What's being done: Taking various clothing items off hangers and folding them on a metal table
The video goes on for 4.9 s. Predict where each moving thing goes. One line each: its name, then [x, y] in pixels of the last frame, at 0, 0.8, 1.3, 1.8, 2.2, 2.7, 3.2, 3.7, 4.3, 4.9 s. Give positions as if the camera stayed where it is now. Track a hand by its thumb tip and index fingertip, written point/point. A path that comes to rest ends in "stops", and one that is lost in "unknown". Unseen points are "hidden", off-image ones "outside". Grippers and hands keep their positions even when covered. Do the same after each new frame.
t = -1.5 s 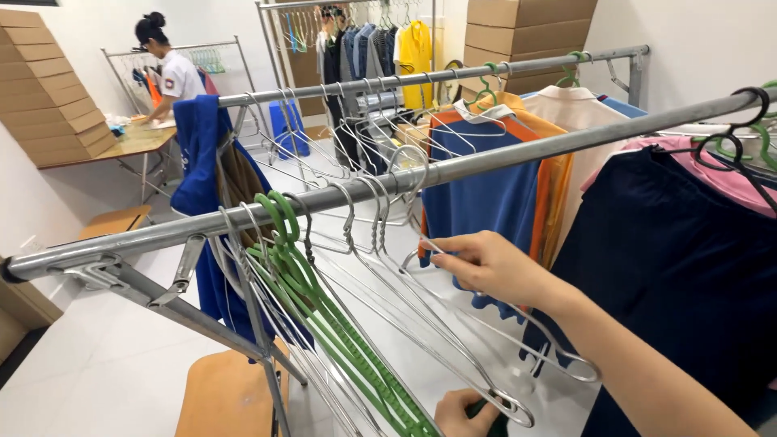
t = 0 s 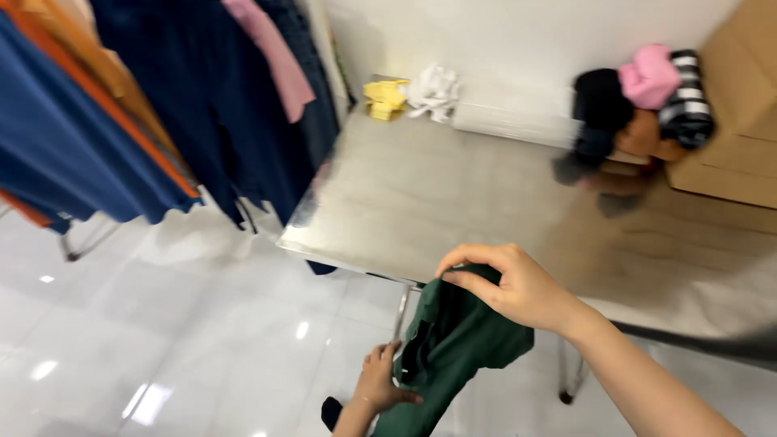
dark green blouse: [452, 346] [531, 333] [550, 267] [539, 183] [517, 210] [512, 221] [516, 239] [529, 185] [534, 215] [526, 238]
left hand: [422, 403]/[399, 340] [384, 259]/[381, 264] [406, 164]/[402, 167] [438, 116]/[429, 119] [436, 152]/[425, 159] [370, 184]/[361, 182] [357, 194]/[347, 194] [441, 135]/[429, 142] [470, 191]/[460, 169] [462, 183]/[453, 164]
right hand: [448, 275]/[440, 281] outside/[758, 336] outside [676, 150]/[666, 150] [612, 189]/[612, 192] [653, 244]/[655, 235] unknown

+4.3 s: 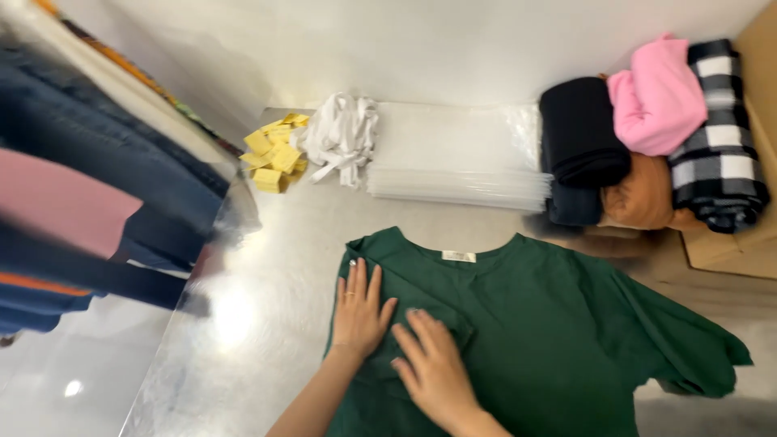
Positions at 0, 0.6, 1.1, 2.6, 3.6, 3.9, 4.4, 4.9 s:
dark green blouse: [480, 352] [475, 368] [469, 372] [452, 377] [462, 375] [460, 370] [455, 393] [462, 408]
left hand: [394, 299]/[377, 267] [383, 287]/[370, 255] [381, 288]/[369, 256] [507, 325]/[498, 325] [355, 271]/[324, 262] [356, 269]/[353, 262] [340, 300]/[342, 288] [331, 348]/[339, 343]
right hand: [401, 359]/[400, 328] [714, 356]/[733, 353] outside [530, 430]/[525, 386] [568, 277]/[582, 261] [563, 280]/[562, 262] [563, 322]/[559, 292] [592, 369]/[581, 372]

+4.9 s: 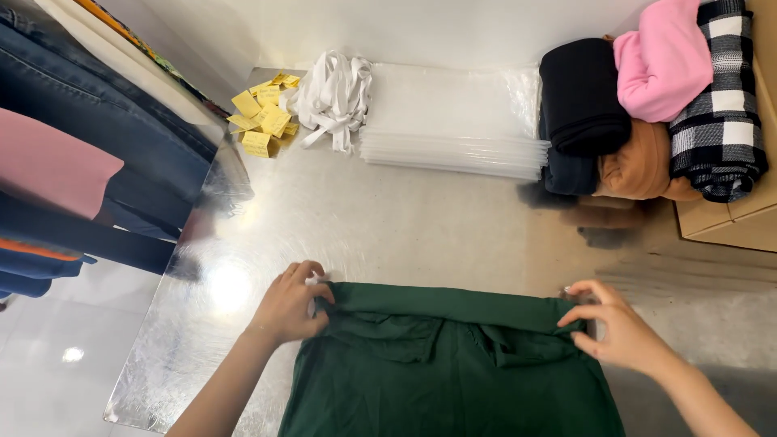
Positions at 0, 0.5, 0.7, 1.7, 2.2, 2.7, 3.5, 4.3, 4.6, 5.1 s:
dark green blouse: [449, 364] [454, 375] [455, 386] [446, 420] [442, 436] [438, 425] outside [439, 434] [440, 423] [441, 423]
left hand: [322, 308]/[329, 303] [328, 309]/[344, 305] [322, 330]/[336, 332] [331, 360]/[328, 350] [315, 408]/[326, 389] [308, 361]/[322, 361] [319, 427]/[305, 400] [322, 400]/[320, 366] [306, 383]/[309, 380] [326, 388]/[338, 362]
right hand: [576, 329]/[565, 331] [579, 320]/[568, 321] [580, 346]/[568, 348] [558, 388]/[558, 378] [559, 436]/[566, 424] [571, 395]/[564, 385] outside/[573, 436] [542, 425]/[535, 394] [534, 433]/[545, 414] [547, 430]/[544, 408]

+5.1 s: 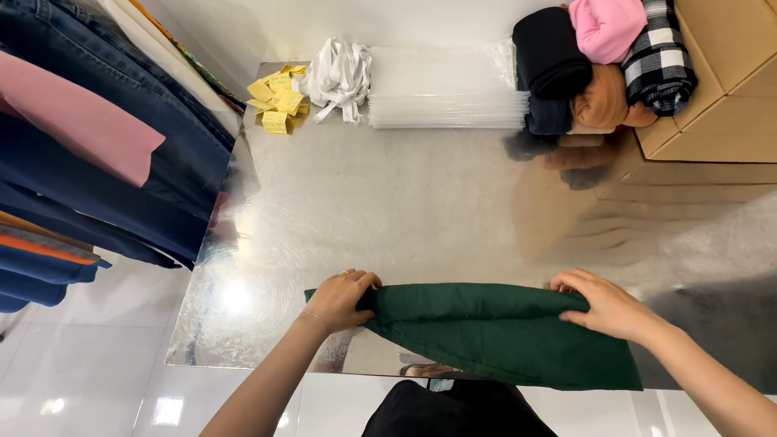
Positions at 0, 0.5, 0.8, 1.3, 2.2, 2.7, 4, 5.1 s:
dark green blouse: [474, 325] [472, 325] [459, 309] [465, 329] [551, 316] [561, 255] [554, 41] hidden
left hand: [368, 313]/[375, 290] [366, 327]/[364, 309] [357, 318]/[367, 307] [364, 340]/[352, 332] [545, 322]/[511, 287] [570, 262]/[553, 259] [564, 5]/[533, 8] [155, 430]/[166, 395]
right hand: [563, 317]/[557, 300] [563, 328]/[558, 303] [569, 322]/[566, 310] [478, 353]/[475, 325] [560, 347]/[542, 350] [580, 250]/[563, 248] [641, 189]/[634, 177] [265, 304]/[257, 310]

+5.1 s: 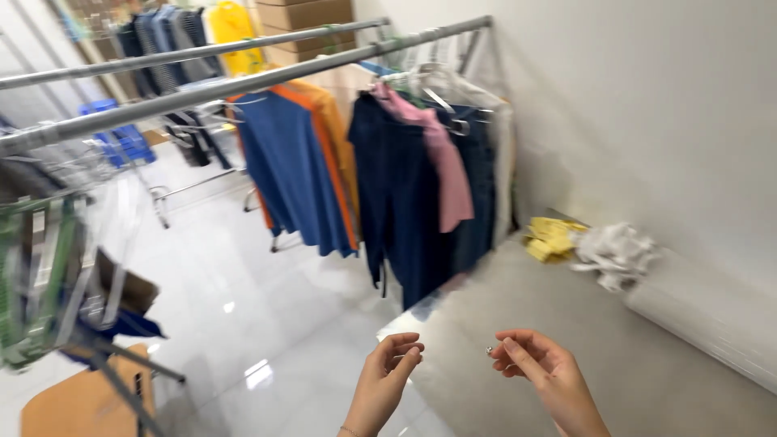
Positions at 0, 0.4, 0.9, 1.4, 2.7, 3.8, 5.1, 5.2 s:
navy track pants with white stripes: [398, 200] [398, 200] [398, 200] [412, 206] [309, 332] [340, 395] outside outside
black plastic hanger: [391, 107] [391, 107] [391, 107] [361, 110] [211, 211] [156, 198] hidden hidden
left hand: [416, 350]/[420, 340] [313, 298]/[322, 292] [302, 217]/[309, 215] [300, 184]/[308, 184] [247, 292]/[242, 297] [275, 336]/[297, 314] outside outside
right hand: [509, 342]/[495, 343] [420, 262]/[413, 264] [422, 111]/[425, 105] [348, 102]/[344, 92] [173, 186]/[171, 168] [275, 352]/[303, 304] unknown

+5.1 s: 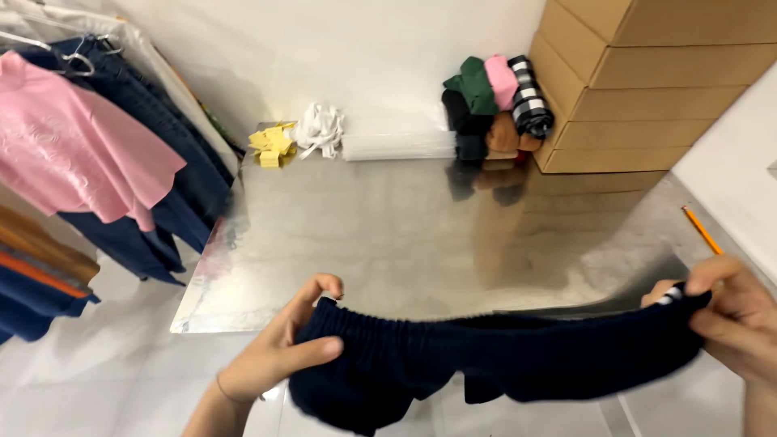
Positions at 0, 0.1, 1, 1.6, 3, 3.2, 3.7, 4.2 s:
navy track pants with white stripes: [492, 358] [490, 363] [485, 358] [492, 332] [384, 270] [382, 245] [431, 231] [444, 223]
left hand: [341, 342]/[339, 302] [338, 334]/[360, 303] [509, 351]/[509, 254] [575, 323]/[577, 253] [217, 167]/[204, 164] [184, 198]/[163, 212] [386, 238]/[374, 219] [501, 265]/[500, 243]
right hand: [701, 318]/[697, 294] [674, 293]/[666, 243] [510, 329]/[501, 303] [498, 389]/[508, 367] [646, 339]/[652, 339] [542, 214]/[546, 222] [506, 227]/[507, 212] [665, 279]/[682, 277]

